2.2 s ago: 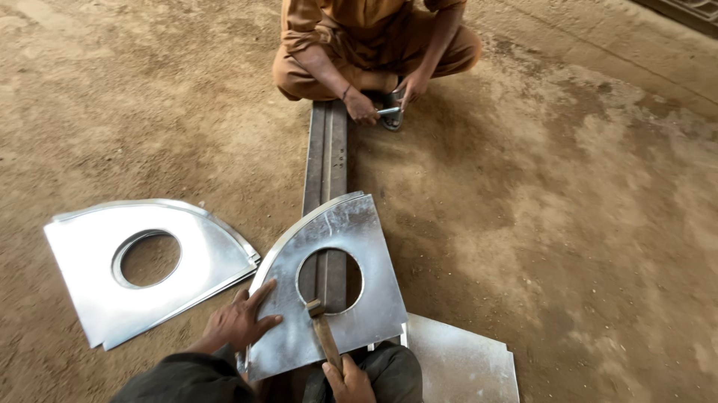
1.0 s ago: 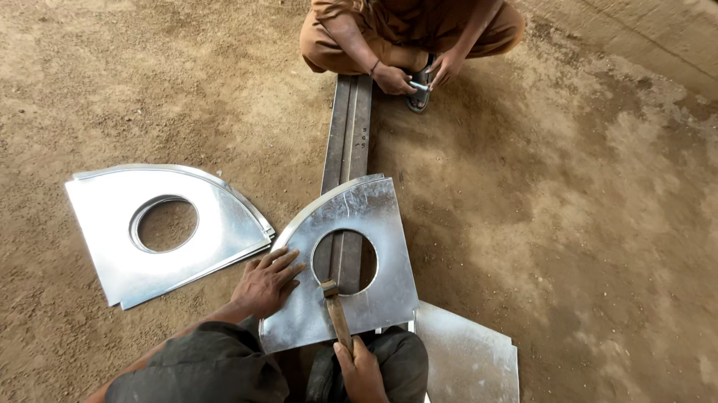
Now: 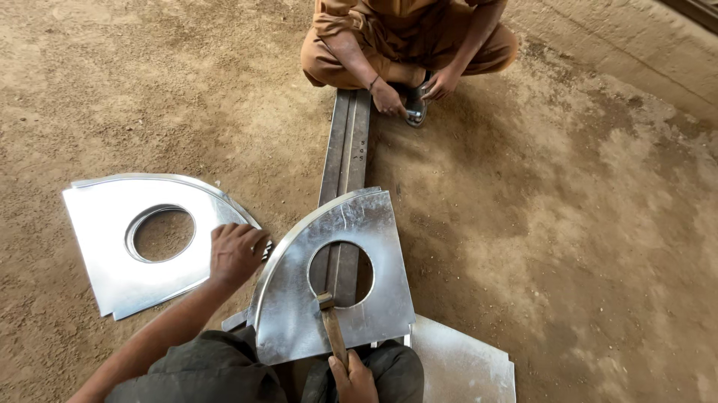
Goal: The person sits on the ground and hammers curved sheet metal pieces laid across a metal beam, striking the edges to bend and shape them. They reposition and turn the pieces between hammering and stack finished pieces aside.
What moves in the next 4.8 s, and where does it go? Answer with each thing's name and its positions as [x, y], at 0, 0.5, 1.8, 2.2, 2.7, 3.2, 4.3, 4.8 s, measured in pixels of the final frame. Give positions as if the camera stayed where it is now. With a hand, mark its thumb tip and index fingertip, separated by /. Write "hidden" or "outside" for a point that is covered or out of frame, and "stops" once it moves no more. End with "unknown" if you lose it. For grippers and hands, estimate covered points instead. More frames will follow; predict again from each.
left hand: [268, 240]/[266, 236] [287, 287]/[285, 288] [290, 274]/[284, 276] [281, 236]/[280, 225] [284, 279]/[284, 248] [283, 286]/[274, 254] [275, 282]/[266, 251] [202, 205]/[243, 201]

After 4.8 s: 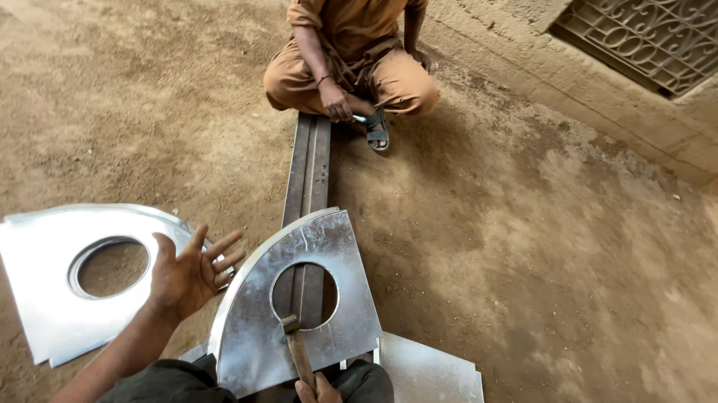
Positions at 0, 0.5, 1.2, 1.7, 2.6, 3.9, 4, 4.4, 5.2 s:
wooden-handled hammer: [298, 349] [314, 366] [331, 342] [310, 326] [316, 334] [329, 338] [334, 349] [312, 343] [333, 340]
mottled quarter-circle metal sheet with hole: [303, 299] [312, 301] [318, 298] [319, 295] [316, 292] [318, 304] [318, 303] [318, 305] [321, 309]
left hand: [159, 235]/[203, 229] [254, 300]/[249, 300] [264, 323]/[248, 341] [267, 331]/[250, 352] [281, 349]/[265, 376] [267, 331]/[261, 350] [263, 320]/[258, 339] [266, 331]/[259, 348] [268, 304]/[274, 263]
right hand: [298, 376]/[308, 384] [313, 386]/[315, 400] [323, 362]/[323, 372] [315, 357]/[316, 372] [318, 350]/[319, 364] [330, 366]/[328, 382] [327, 363]/[325, 379] [319, 362]/[323, 377] [331, 372]/[329, 392]

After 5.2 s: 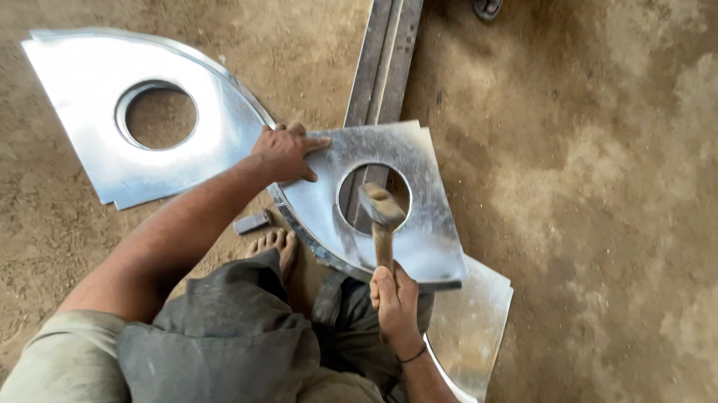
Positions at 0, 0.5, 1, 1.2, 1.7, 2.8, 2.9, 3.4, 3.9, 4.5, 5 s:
wooden-handled hammer: [383, 237] [360, 242] [377, 236] [355, 245] [372, 233] [387, 246] [360, 232] [351, 241] [349, 235] stops
left hand: [320, 185]/[329, 141] [311, 201]/[315, 158] [309, 220]/[303, 175] [312, 223]/[307, 177] [312, 232]/[303, 180] [314, 239]/[305, 192] [315, 241]/[305, 195] [311, 237]/[303, 191] [327, 185]/[320, 111] [314, 222]/[320, 186] [314, 222]/[319, 187]
right hand: [377, 267]/[371, 282] [368, 263]/[364, 277] [375, 268]/[366, 285] [364, 267]/[362, 283] [375, 262]/[369, 280] [375, 258]/[370, 273] [365, 253]/[363, 271] [353, 261]/[356, 279] [349, 255]/[352, 272] stops

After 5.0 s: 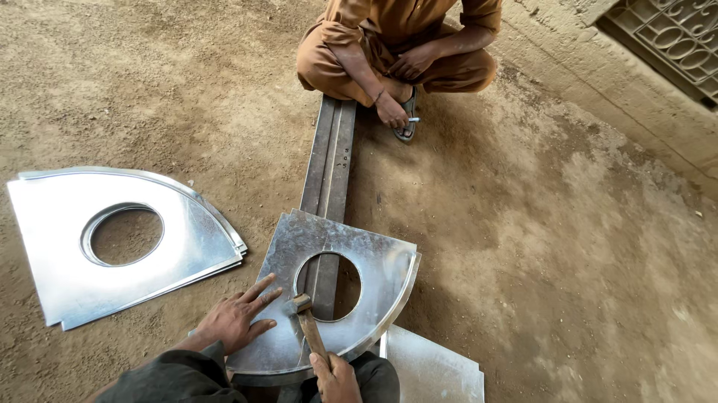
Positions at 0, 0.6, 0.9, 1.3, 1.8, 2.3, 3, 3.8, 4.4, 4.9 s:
wooden-handled hammer: [311, 332] [310, 333] [311, 332] [309, 332] [309, 329] [310, 331] [311, 331] [311, 334] [350, 337] [319, 319]
left hand: [274, 324]/[279, 289] [274, 325]/[280, 289] [273, 325]/[278, 290] [273, 324]/[278, 289] [249, 270]/[238, 248] [277, 289]/[258, 295] [276, 289]/[270, 294] [279, 288]/[270, 299] [281, 293]/[276, 303] [282, 302]/[280, 307]
right hand: [315, 353]/[315, 372] [313, 354]/[313, 372] [312, 355]/[314, 375] [312, 354]/[311, 370] [312, 352]/[314, 371] [313, 355]/[316, 371] [314, 355]/[316, 373] [314, 355]/[316, 374] [340, 357]/[331, 362] [323, 345]/[324, 359]

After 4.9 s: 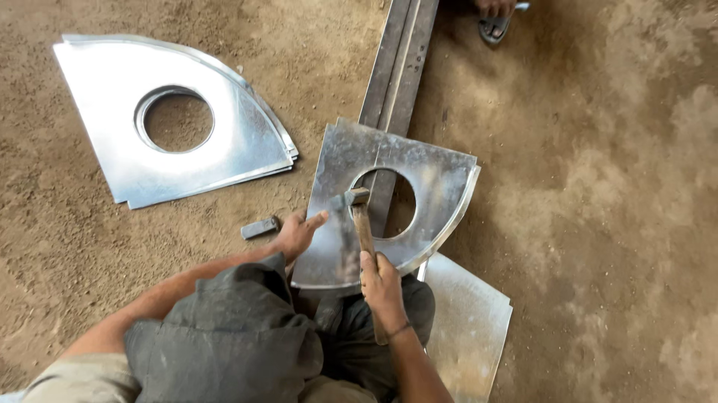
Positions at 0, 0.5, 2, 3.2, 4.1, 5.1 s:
wooden-handled hammer: [363, 233] [400, 238] [396, 232] [399, 236] [396, 224] [374, 230]
mottled quarter-circle metal sheet with hole: [383, 206] [381, 206] [381, 203] [365, 178] [376, 188] [376, 191]
left hand: [328, 210]/[324, 215] [332, 227]/[317, 237] [329, 213]/[310, 234] [310, 170]/[284, 157] [322, 215]/[303, 218] [328, 225]/[313, 219]
right hand: [366, 258]/[364, 270] [380, 255]/[373, 267] [377, 246]/[372, 258] [393, 269]/[388, 277] [383, 251]/[379, 263] [370, 259]/[372, 269]

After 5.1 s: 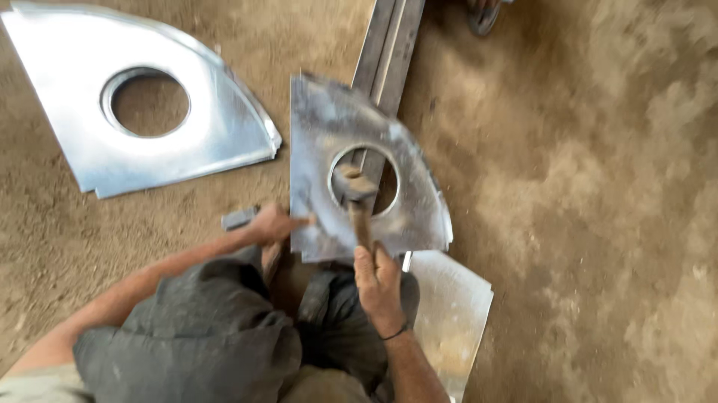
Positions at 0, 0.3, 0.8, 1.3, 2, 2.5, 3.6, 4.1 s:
wooden-handled hammer: [360, 222] [360, 221] [348, 238] hidden hidden [351, 229] [351, 237] [353, 254]
left hand: [314, 215]/[298, 209] [312, 187]/[306, 196] [350, 129]/[353, 143] outside/[38, 216] outside/[13, 255] outside/[29, 244] [314, 141]/[311, 95] [314, 125]/[263, 80]
right hand: [356, 250]/[358, 260] [354, 243]/[356, 259] [341, 258]/[341, 273] [361, 255]/[360, 251] [352, 249]/[350, 247] [343, 250]/[344, 262] [342, 253]/[345, 258] [345, 277]/[348, 288]

